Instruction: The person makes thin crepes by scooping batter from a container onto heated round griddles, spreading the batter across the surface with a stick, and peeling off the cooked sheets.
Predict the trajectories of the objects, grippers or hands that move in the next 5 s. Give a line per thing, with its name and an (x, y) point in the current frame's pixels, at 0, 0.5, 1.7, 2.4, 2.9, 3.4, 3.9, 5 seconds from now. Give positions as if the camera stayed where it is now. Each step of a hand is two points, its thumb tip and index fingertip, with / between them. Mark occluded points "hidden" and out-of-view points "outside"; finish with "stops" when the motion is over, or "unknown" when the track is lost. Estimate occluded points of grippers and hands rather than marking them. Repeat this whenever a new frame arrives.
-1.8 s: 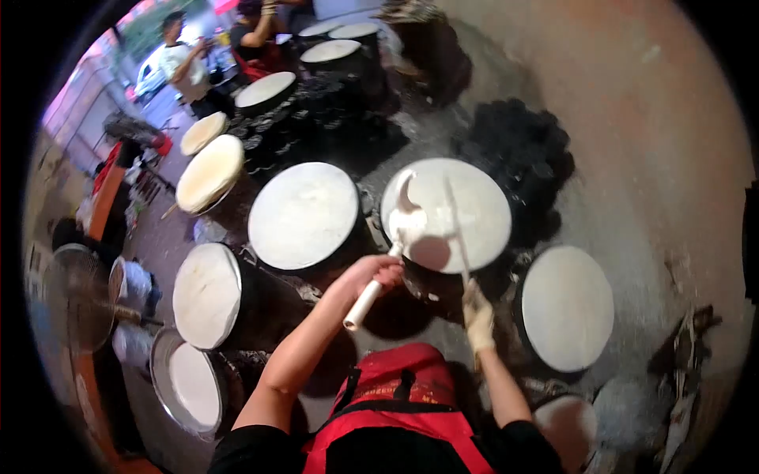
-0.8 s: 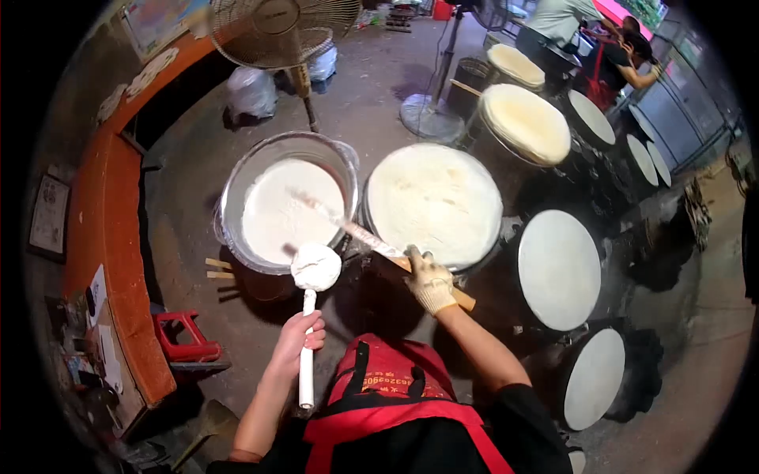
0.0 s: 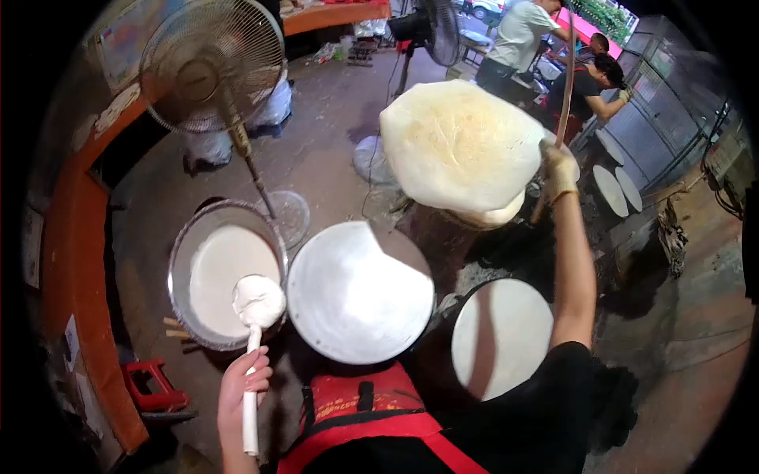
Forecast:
metal ladle with white handle: (255, 338) (316, 307) (323, 227) (231, 362) (258, 382) (278, 421) (278, 427) (234, 396)
long flat wooden spreading stick: (562, 124) (532, 206) (380, 334) (395, 342) (413, 319) (415, 300) (395, 293) (349, 383)
thin round cooked crepe: (463, 147) (472, 178) stops
left hand: (253, 352)/(262, 351) (311, 328)/(323, 325) (312, 259)/(312, 246) (241, 369)/(249, 369) (259, 383)/(277, 390) (280, 419)/(295, 420) (281, 427)/(295, 427) (237, 401)/(248, 408)
right hand: (543, 141)/(543, 147) (515, 208)/(515, 211) (370, 361)/(381, 351) (383, 365)/(390, 353) (411, 347)/(415, 332) (422, 317)/(421, 310) (419, 312)/(409, 300) (380, 437)/(379, 422)

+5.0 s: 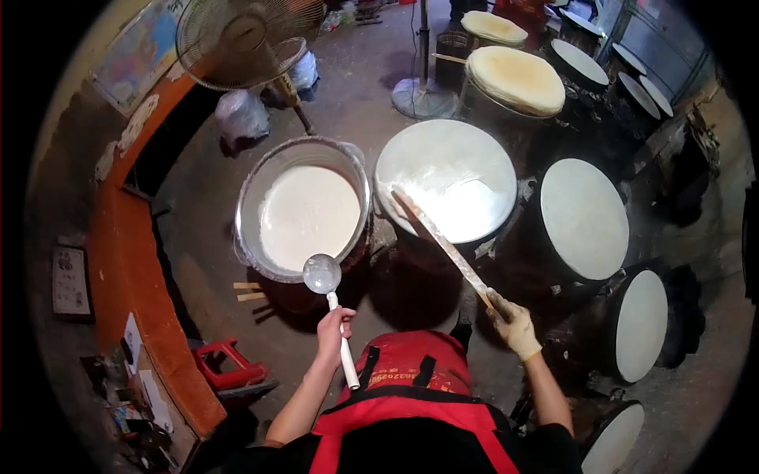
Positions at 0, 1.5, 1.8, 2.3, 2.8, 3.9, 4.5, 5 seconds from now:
metal ladle with white handle: (333, 303) (337, 331) (371, 316) (401, 317) (407, 299) (450, 259) (386, 367) (394, 374)
long flat wooden spreading stick: (457, 257) (475, 238) (492, 243) (521, 217) (494, 223) (519, 228) (362, 358) (398, 403)
left hand: (338, 308)/(350, 315) (351, 337)/(362, 341) (384, 325)/(396, 329) (413, 323)/(421, 316) (417, 313)/(422, 317) (457, 265)/(462, 270) (398, 367)/(400, 377) (405, 371)/(406, 370)
right hand: (496, 313)/(493, 295) (483, 259)/(471, 276) (507, 272)/(502, 282) (534, 243)/(529, 248) (505, 244)/(502, 234) (527, 255)/(524, 245) (443, 355)/(429, 352) (442, 270)/(438, 260)

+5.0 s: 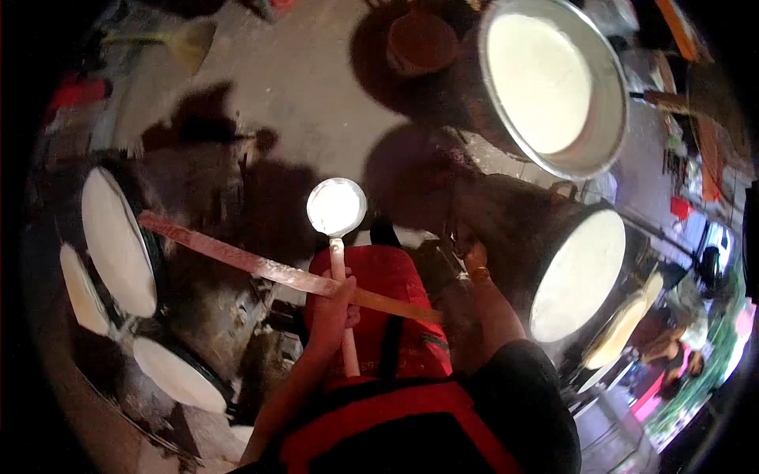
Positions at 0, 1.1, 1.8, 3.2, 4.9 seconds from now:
metal ladle with white handle: (338, 255) (296, 302) (209, 429) (257, 436) (529, 132)
long flat wooden spreading stick: (291, 276) (255, 320) (232, 442) (259, 435) (559, 158)
thin round cooked crepe: (178, 374) (178, 374) (178, 374) (77, 297) hidden
left hand: (352, 282)/(349, 273) (315, 329)/(316, 321) (210, 426)/(211, 424) (263, 443)/(259, 435) (524, 137)/(527, 137)
right hand: (458, 250)/(469, 241) (408, 244)/(405, 235) (155, 355)/(149, 351) (62, 287)/(66, 281) (526, 186)/(550, 183)

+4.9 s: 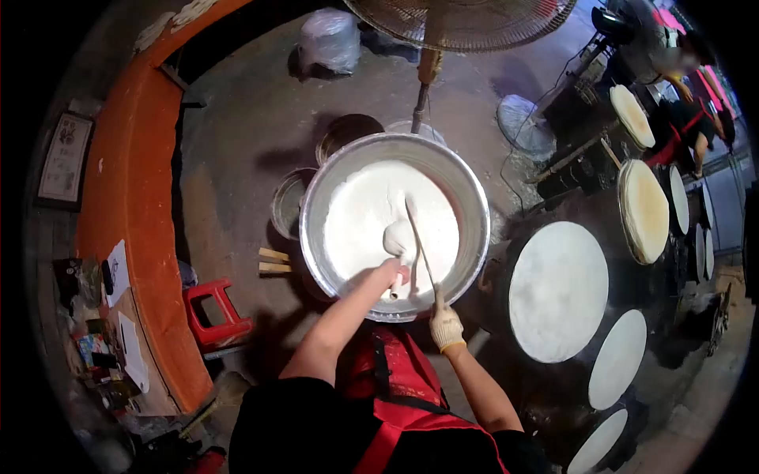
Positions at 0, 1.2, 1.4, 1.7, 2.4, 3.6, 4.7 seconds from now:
metal ladle with white handle: (398, 258) (475, 320) (536, 469) outside outside outside outside
long flat wooden spreading stick: (425, 261) (561, 376) (527, 463) outside outside outside outside
left hand: (403, 265)/(403, 265) (472, 318)/(462, 335) (525, 473)/(515, 473) outside outside outside outside
right hand: (436, 313)/(442, 287) (492, 433)/(528, 432) outside outside outside outside outside

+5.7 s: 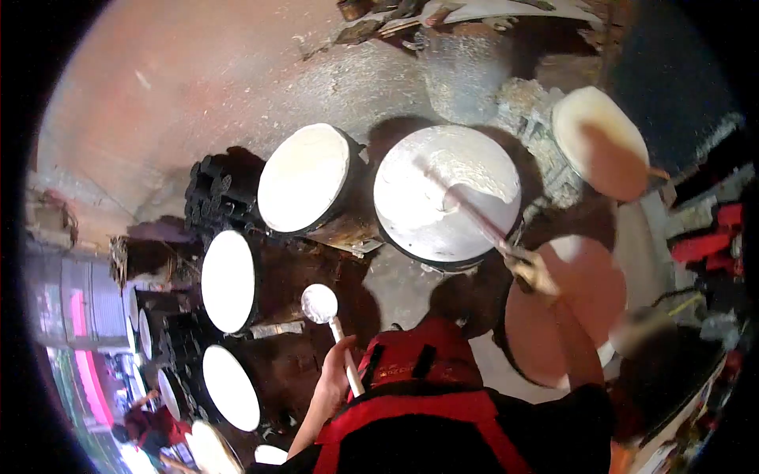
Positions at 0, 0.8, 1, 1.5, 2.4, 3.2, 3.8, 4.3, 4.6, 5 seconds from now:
metal ladle with white handle: (337, 331) (276, 335) (275, 339) (294, 336) (358, 333) (365, 310) (406, 242) (349, 269) (322, 305) (341, 337)
long flat wooden spreading stick: (492, 235) (358, 208) (369, 240) (396, 266) (491, 237) (466, 261) (468, 276) (454, 280) (472, 294) (478, 298)
left hand: (350, 340)/(354, 339) (281, 350)/(292, 346) (281, 352)/(291, 348) (302, 352)/(311, 345) (370, 348)/(375, 349) (367, 330)/(370, 328) (412, 244)/(416, 245) (349, 273)/(352, 278) (325, 312)/(320, 317) (338, 346)/(337, 347)
right hand: (505, 258)/(501, 244) (351, 213)/(355, 206) (358, 251)/(368, 244) (386, 273)/(401, 262) (488, 249)/(487, 241) (467, 278)/(474, 265) (455, 316)/(464, 301) (445, 314)/(452, 299) (440, 328)/(459, 312) (484, 359)/(502, 343)

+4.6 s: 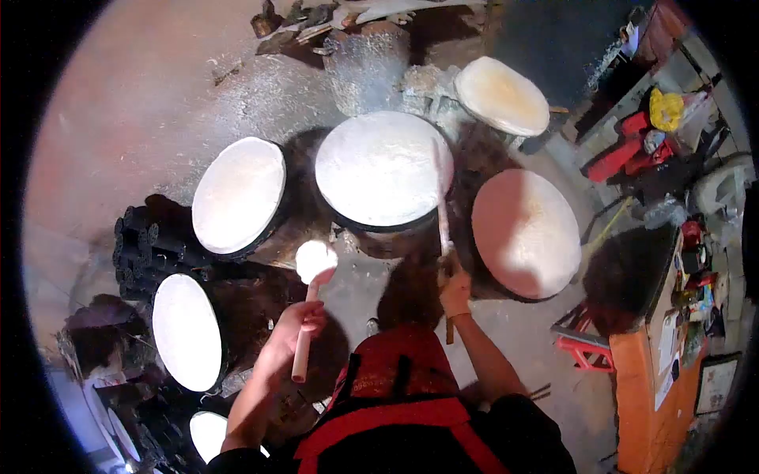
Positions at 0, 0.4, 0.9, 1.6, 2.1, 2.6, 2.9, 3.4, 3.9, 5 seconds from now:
metal ladle with white handle: (312, 294) (346, 316) (443, 332) (427, 211) (391, 143) (510, 203) (596, 233) (580, 224) (583, 212) (422, 403)
long flat wooden spreading stick: (445, 237) (453, 236) (489, 267) (604, 65) (556, 124) (576, 179) (615, 247) (592, 273) (579, 259) (563, 267)
thin round cooked crepe: (525, 232) (525, 232) (530, 231) (527, 60) (502, 97) stops
left hand: (317, 300)/(314, 308) (346, 327)/(346, 329) (440, 344)/(449, 340) (428, 222)/(433, 221) (391, 153)/(396, 156) (518, 221)/(511, 217) (590, 249)/(590, 238) (581, 241)/(576, 238) (585, 224)/(585, 227) (434, 409)/(434, 407)
right hand: (428, 281)/(440, 258) (481, 290)/(492, 265) (526, 283)/(527, 264) (589, 67)/(588, 80) (531, 128)/(530, 129) (591, 226)/(583, 216) (627, 289)/(627, 276) (590, 320)/(599, 300) (581, 279)/(580, 265) (572, 286)/(563, 277)

